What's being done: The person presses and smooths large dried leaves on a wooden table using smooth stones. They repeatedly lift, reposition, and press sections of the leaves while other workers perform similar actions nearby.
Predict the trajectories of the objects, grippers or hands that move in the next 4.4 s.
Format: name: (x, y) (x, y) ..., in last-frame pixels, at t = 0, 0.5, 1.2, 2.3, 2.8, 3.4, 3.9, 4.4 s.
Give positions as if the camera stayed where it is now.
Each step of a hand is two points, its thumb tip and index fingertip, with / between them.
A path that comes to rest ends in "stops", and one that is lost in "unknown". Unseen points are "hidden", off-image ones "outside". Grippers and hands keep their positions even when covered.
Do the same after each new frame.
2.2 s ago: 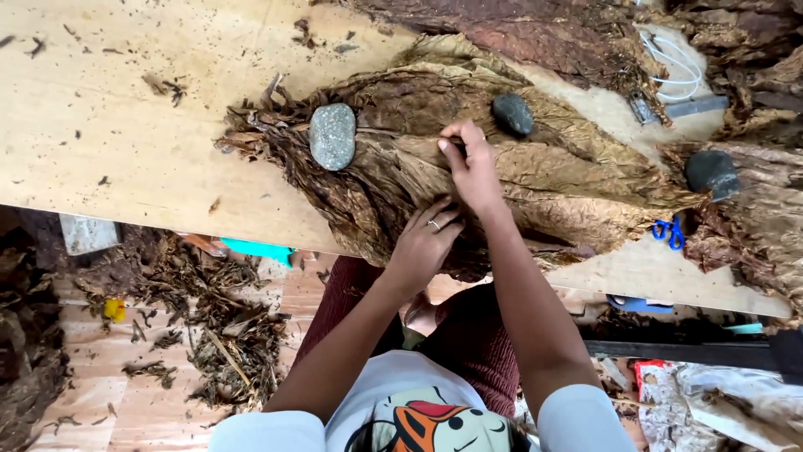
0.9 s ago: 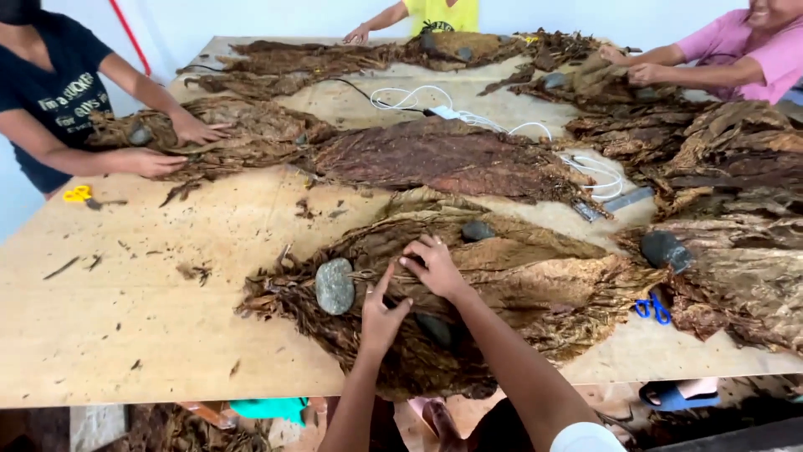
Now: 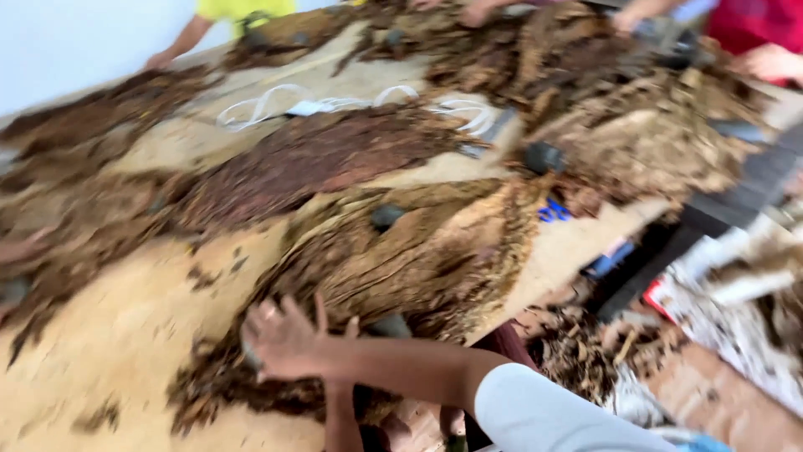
light grey speckled stone: (255, 342) (291, 309) (340, 265) (271, 325) (253, 327) (258, 329) (260, 324) (270, 326)
left hand: (385, 307)/(370, 283) (420, 264)/(410, 232) (345, 302)/(306, 279) (288, 349)/(224, 328) (258, 324)/(221, 315) (266, 335)/(226, 315) (344, 323)/(312, 289) (405, 296)/(397, 275)
right hand: (262, 381)/(246, 330) (243, 402)/(221, 359) (329, 254)/(352, 224) (252, 332)/(245, 311) (242, 334)/(231, 299) (244, 340)/(231, 301) (369, 258)/(360, 235) (448, 274)/(450, 244)

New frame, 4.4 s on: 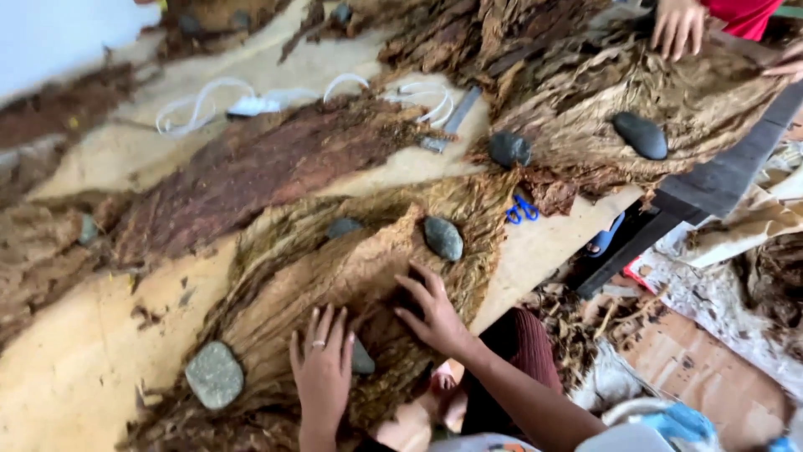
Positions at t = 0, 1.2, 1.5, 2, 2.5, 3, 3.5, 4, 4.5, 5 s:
dark angular stone: (360, 357) (348, 354) (390, 356) (340, 319) (347, 336) stops
large tan dried leaf: (345, 289) (330, 291) (335, 297) (325, 298) (326, 299) (340, 287) (346, 296) (346, 295) (345, 296) (342, 287)
left hand: (354, 336)/(345, 310) (318, 345)/(323, 335) (342, 362)/(342, 354) (339, 380)/(340, 371) (302, 400)/(300, 382) (289, 278)/(284, 279) (279, 273)/(278, 276) (281, 275)/(282, 274) (278, 274)/(282, 275) (286, 274)/(287, 271)
right hand: (397, 310)/(396, 276) (344, 384)/(323, 357) (392, 383)/(363, 351) (333, 340)/(318, 311) (344, 370)/(320, 343) (331, 380)/(318, 345) (333, 379)/(320, 344) (322, 242)/(322, 228) (336, 233)/(336, 223) (334, 231)/(336, 206)

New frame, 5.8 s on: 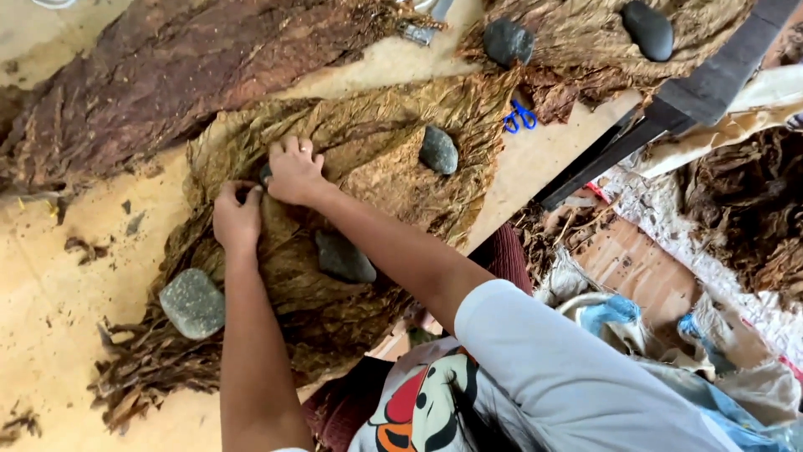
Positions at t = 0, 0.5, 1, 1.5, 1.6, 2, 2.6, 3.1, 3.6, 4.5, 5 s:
dark speckled pointed stone: (438, 149) (429, 142) (426, 143) (430, 148) (430, 148) (434, 152) (434, 152) (431, 137) (429, 133) (465, 93) (379, 136)
large tan dried leaf: (320, 220) (322, 214) (321, 218) (319, 209) (320, 208) (320, 204) (322, 186) (314, 205) stops
left hand: (256, 188)/(252, 186) (268, 173)/(263, 166) (388, 187)/(381, 147) (398, 186)/(395, 143) (400, 192)/(394, 146) (411, 191)/(416, 149) (411, 168)/(403, 127) (423, 164)/(410, 128) (422, 163)/(411, 125) (429, 167)/(411, 118) (414, 169)/(363, 109)
right hand: (265, 180)/(278, 157) (424, 150)/(440, 128) (416, 151)/(427, 127) (402, 113)/(403, 108) (405, 103)/(410, 104) (409, 104)/(413, 102) (419, 91)/(417, 102) (431, 115)/(432, 88) (429, 141)/(435, 107) (464, 98)/(478, 63) (382, 148)/(375, 114)

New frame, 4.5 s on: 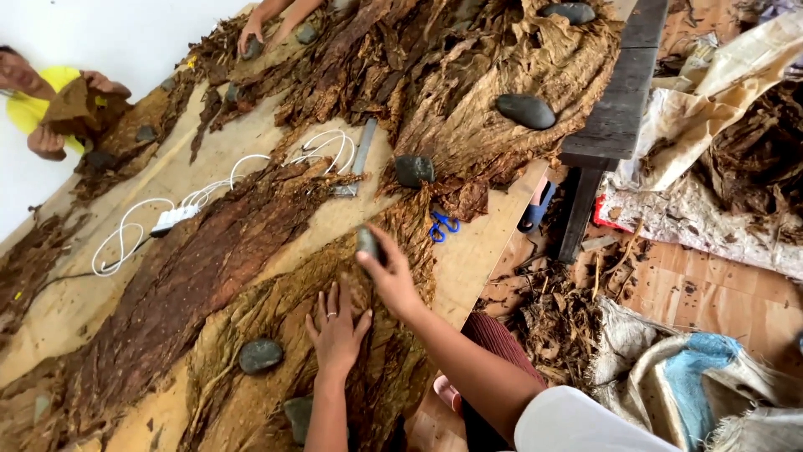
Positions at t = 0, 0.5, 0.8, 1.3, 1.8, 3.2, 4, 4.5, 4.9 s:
dark speckled pointed stone: (369, 246) (335, 291) (355, 274) (351, 273) (357, 271) stops
dark maroon dried leaf: (188, 282) (188, 282) (188, 282) (188, 282) (188, 282) (163, 296) (173, 282) (48, 328) (84, 397)
left hand: (371, 312)/(342, 277) (360, 318)/(296, 288) (364, 331)/(313, 296) (407, 365)/(371, 329) (161, 407)/(163, 392) (88, 371)/(75, 356) (135, 369)/(107, 374) outside (113, 437)/(79, 415)
right hand: (357, 259)/(365, 224) (336, 304)/(319, 280) (351, 289)/(336, 265) (341, 298)/(333, 268) (356, 323)/(353, 288) (351, 325)/(350, 292) stops

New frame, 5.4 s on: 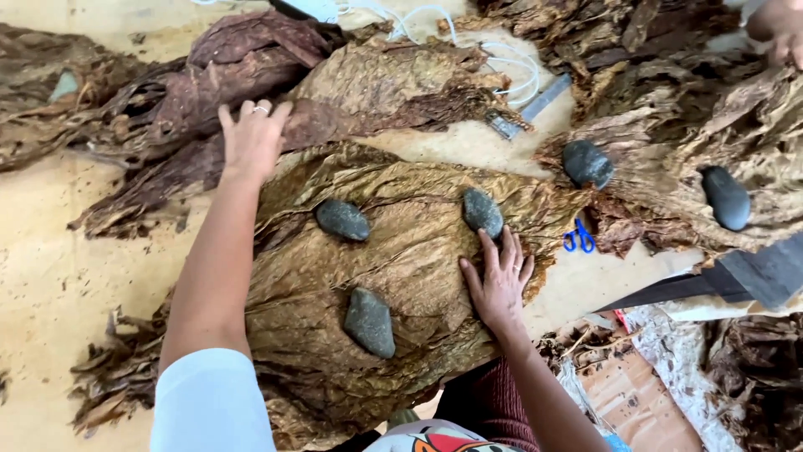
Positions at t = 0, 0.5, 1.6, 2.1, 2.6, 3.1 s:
dark speckled pointed stone: (482, 212) (482, 212) (482, 212) (482, 212) (482, 212) (471, 191)
reddish-brown dried leaf with olive side: (245, 144) (50, 93) (392, 176) (383, 184) (388, 288) (378, 284)
left hand: (280, 135)/(283, 106) outside (390, 196)/(396, 201) (265, 265)/(287, 252) (396, 342)/(388, 300) (487, 222)/(485, 213)
right hand: (462, 261)/(481, 231) (461, 262)/(481, 232) (430, 210)/(448, 183) (491, 209)/(494, 214) (460, 361)/(458, 340) (557, 338)/(556, 323)

